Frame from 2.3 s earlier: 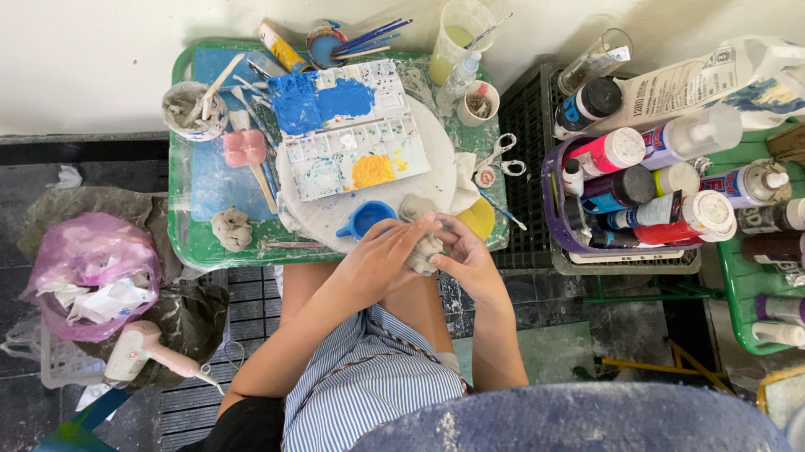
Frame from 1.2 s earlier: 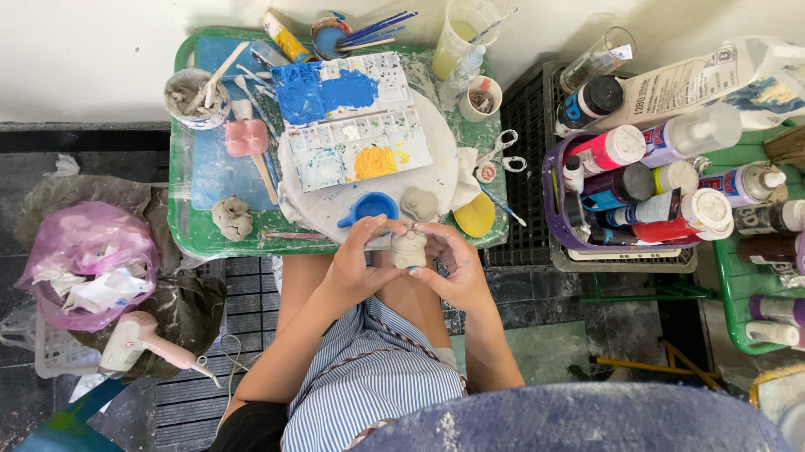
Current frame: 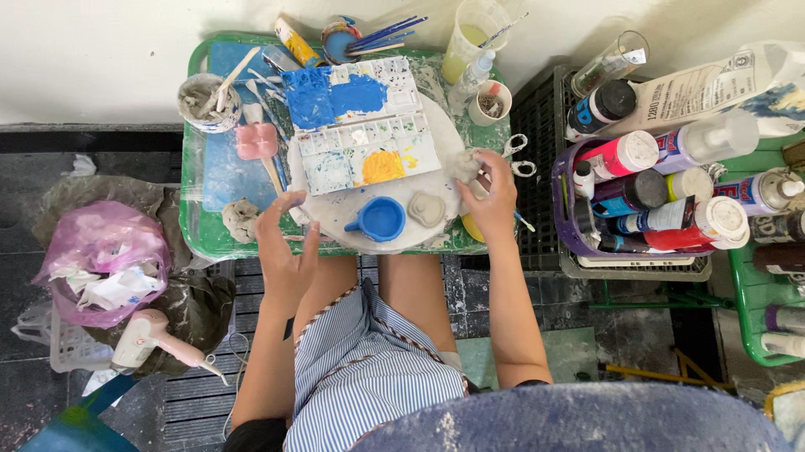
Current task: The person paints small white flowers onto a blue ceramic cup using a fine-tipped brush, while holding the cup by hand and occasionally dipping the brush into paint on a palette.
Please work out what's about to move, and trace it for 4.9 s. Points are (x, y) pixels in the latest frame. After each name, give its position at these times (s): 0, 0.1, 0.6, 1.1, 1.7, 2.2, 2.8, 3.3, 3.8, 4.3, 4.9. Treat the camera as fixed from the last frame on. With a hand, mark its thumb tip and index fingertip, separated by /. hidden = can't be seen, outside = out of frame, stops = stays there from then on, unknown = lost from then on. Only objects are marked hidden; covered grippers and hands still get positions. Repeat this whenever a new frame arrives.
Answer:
grey clay lump: (463, 167) (458, 167) (460, 177) (457, 180) (449, 178) stops
blue ceramic cup: (381, 220) (381, 220) (381, 220) (381, 220) (381, 220) (374, 226) (300, 205) (213, 211) (185, 185) (211, 177) (205, 179)
left hand: (315, 225)/(292, 195) (313, 225)/(288, 195) (300, 151)/(275, 123) (303, 120)/(288, 98) (330, 243)/(327, 218) (346, 242)/(342, 229) (271, 228)/(267, 215) (198, 241)/(191, 232) (172, 213)/(163, 209) (193, 203)/(185, 197) (236, 220)/(211, 197)
right hand: (456, 182)/(478, 157) (451, 183)/(472, 157) (451, 195)/(475, 169) (453, 199)/(476, 163) (410, 240)/(427, 218) (419, 235)/(428, 219) (420, 236)/(428, 222) (394, 242)/(399, 230) (397, 239)/(402, 226) (387, 242)/(389, 228) (392, 237)/(388, 212)

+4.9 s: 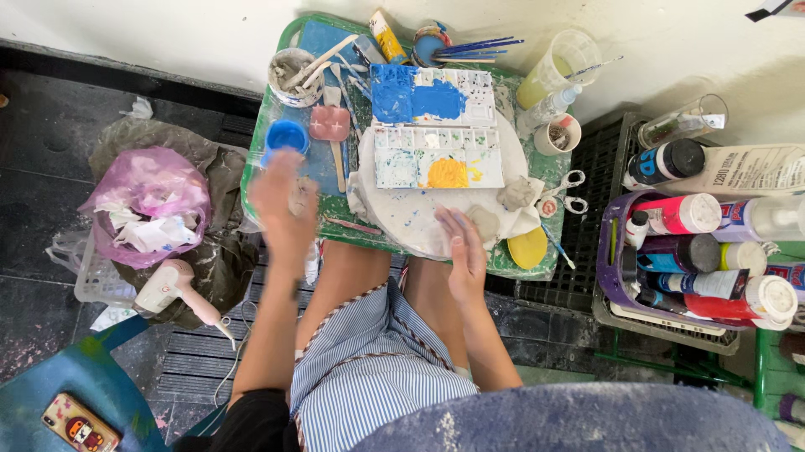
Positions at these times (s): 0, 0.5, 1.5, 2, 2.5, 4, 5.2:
small white paint tube: (703, 122) (703, 122) (703, 122) (695, 130) (723, 125) (459, 234) (683, 135)
left hand: (311, 187)/(297, 159) (417, 258)/(428, 209) (582, 175)/(592, 163) (628, 181)/(631, 161) (689, 137)/(697, 125) (440, 234)/(437, 221) (676, 136)/(680, 127)
right hand: (456, 236)/(454, 211) (430, 241)/(390, 225) (747, 176)/(760, 168) (706, 134)/(710, 126) (757, 121)/(750, 118) (464, 240)/(460, 229) (698, 137)/(697, 140)

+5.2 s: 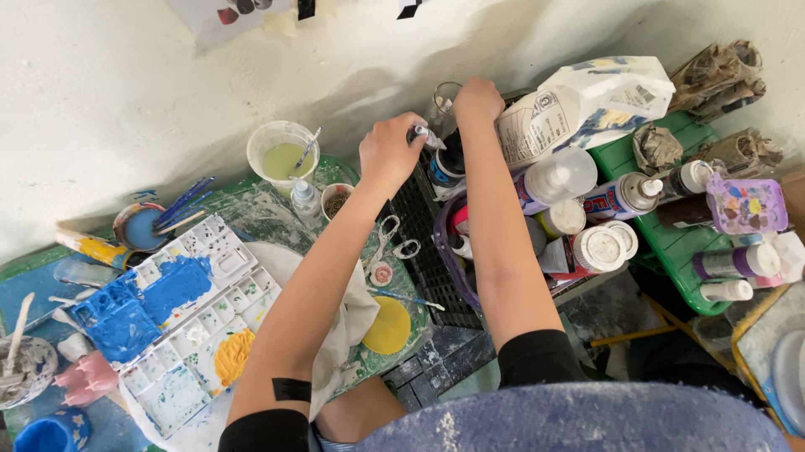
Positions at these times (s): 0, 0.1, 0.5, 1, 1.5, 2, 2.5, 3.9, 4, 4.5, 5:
small white paint tube: (428, 136) (427, 141) (430, 119) (464, 83) (451, 104) (432, 132) stops
white paint tube with green label: hidden hidden (488, 82) (556, 116) (491, 128) (352, 236) (274, 365) (255, 391) (266, 379) (258, 386) (209, 290)
left hand: (425, 139)/(423, 128) (424, 141)/(422, 130) (420, 118)/(414, 108) (473, 83)/(464, 81) (469, 109)/(464, 103) (325, 284)/(319, 255) (235, 409)/(241, 408) (218, 451)/(214, 435) (232, 416)/(238, 417) (220, 421)/(236, 451) (219, 399)/(251, 408)
right hand: (469, 97)/(472, 97) (468, 96)/(473, 96) (495, 84)/(506, 82) (541, 115)/(549, 110) (515, 124)/(514, 126) (347, 243)/(343, 225) (276, 359)/(274, 348) (258, 390)/(259, 377) (258, 389)/(262, 375) (257, 389)/(260, 375) (194, 303)/(205, 291)

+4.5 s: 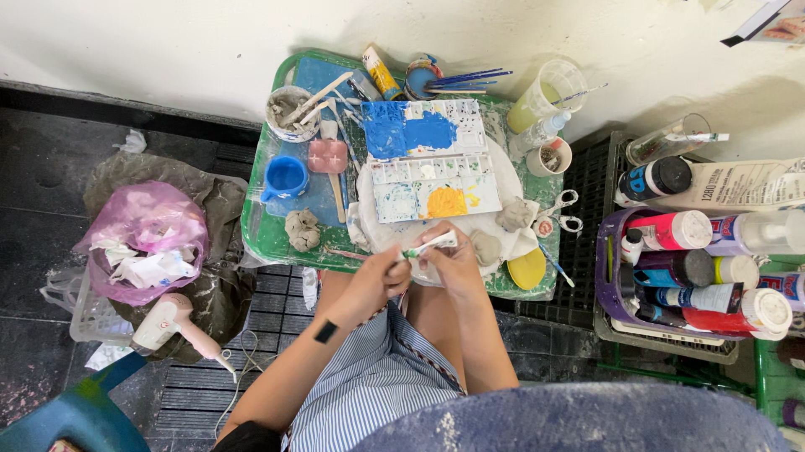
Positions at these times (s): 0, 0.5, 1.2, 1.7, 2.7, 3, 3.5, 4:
white paint tube with green label: (433, 244) (435, 155) (418, 153) (417, 154) (422, 161) (419, 162) (437, 158) (459, 227)
left hand: (400, 247)/(397, 277) (387, 238)/(402, 261) (383, 234)/(397, 256) (382, 232)/(394, 255) (381, 233)/(407, 233) (378, 232)/(404, 233) (378, 230)/(402, 233) (408, 243)/(411, 220)
right hand: (422, 248)/(429, 240) (421, 158)/(430, 156) (405, 161)/(418, 157) (405, 164)/(418, 162) (409, 167)/(422, 161) (406, 167)/(418, 162) (424, 160)/(434, 158) (460, 221)/(459, 217)

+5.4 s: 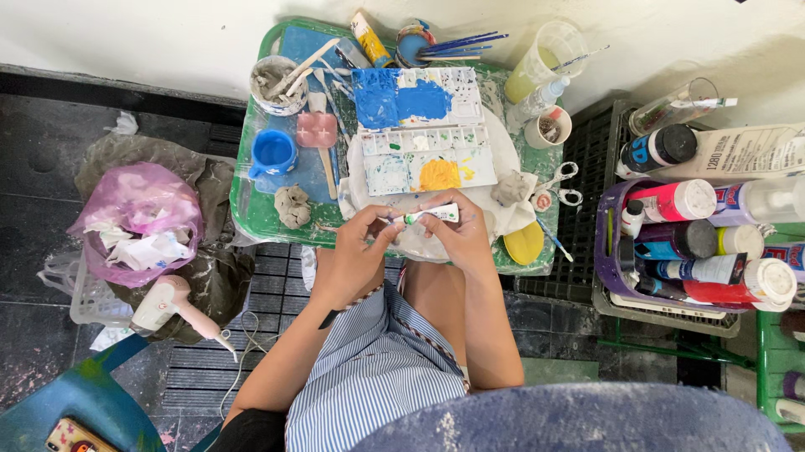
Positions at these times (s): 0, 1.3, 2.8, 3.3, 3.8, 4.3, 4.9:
white paint tube with green label: (431, 215) (405, 224) hidden hidden hidden hidden hidden
blue-handled paintbrushes: (462, 45) (462, 45) (471, 48) (461, 48) (458, 51) (470, 25) (469, 12)
left hand: (398, 230)/(395, 221) (377, 243)/(375, 228) (339, 192)/(325, 184) (350, 137)/(338, 124) (382, 149)/(374, 134) (369, 139)/(363, 121) (363, 141)/(357, 125)
right hand: (421, 218)/(427, 209) (398, 223)/(404, 219) (503, 55)/(521, 40) (487, 55)/(494, 46) (479, 49)/(481, 42) (498, 9)/(499, 6) outside

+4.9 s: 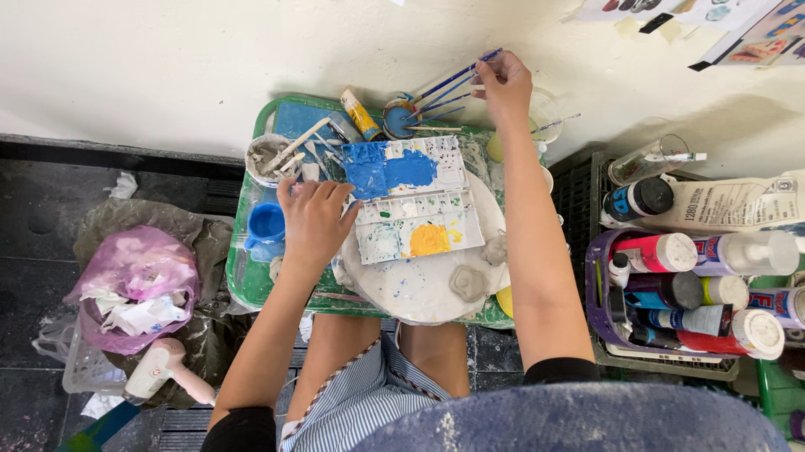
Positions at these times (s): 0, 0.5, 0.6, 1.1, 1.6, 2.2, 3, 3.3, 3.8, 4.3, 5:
blue-handled paintbrushes: (450, 83) (434, 96) (426, 96) (410, 105) (424, 96) (440, 100) (446, 102) (435, 104) (391, 125) stops
thin wooden-handled paintbrush: (434, 128) (434, 128) (434, 128) hidden hidden hidden hidden hidden hidden (425, 106) (422, 119)
right hand: (481, 63)/(481, 61) (448, 88)/(453, 81) (434, 97)/(438, 87) (423, 96)/(429, 94) (457, 71)/(459, 72) (476, 80)/(477, 75) (479, 78)/(486, 83) (463, 82)/(471, 83) (439, 152)/(424, 140) (447, 93)/(445, 93) (435, 112)/(433, 112)

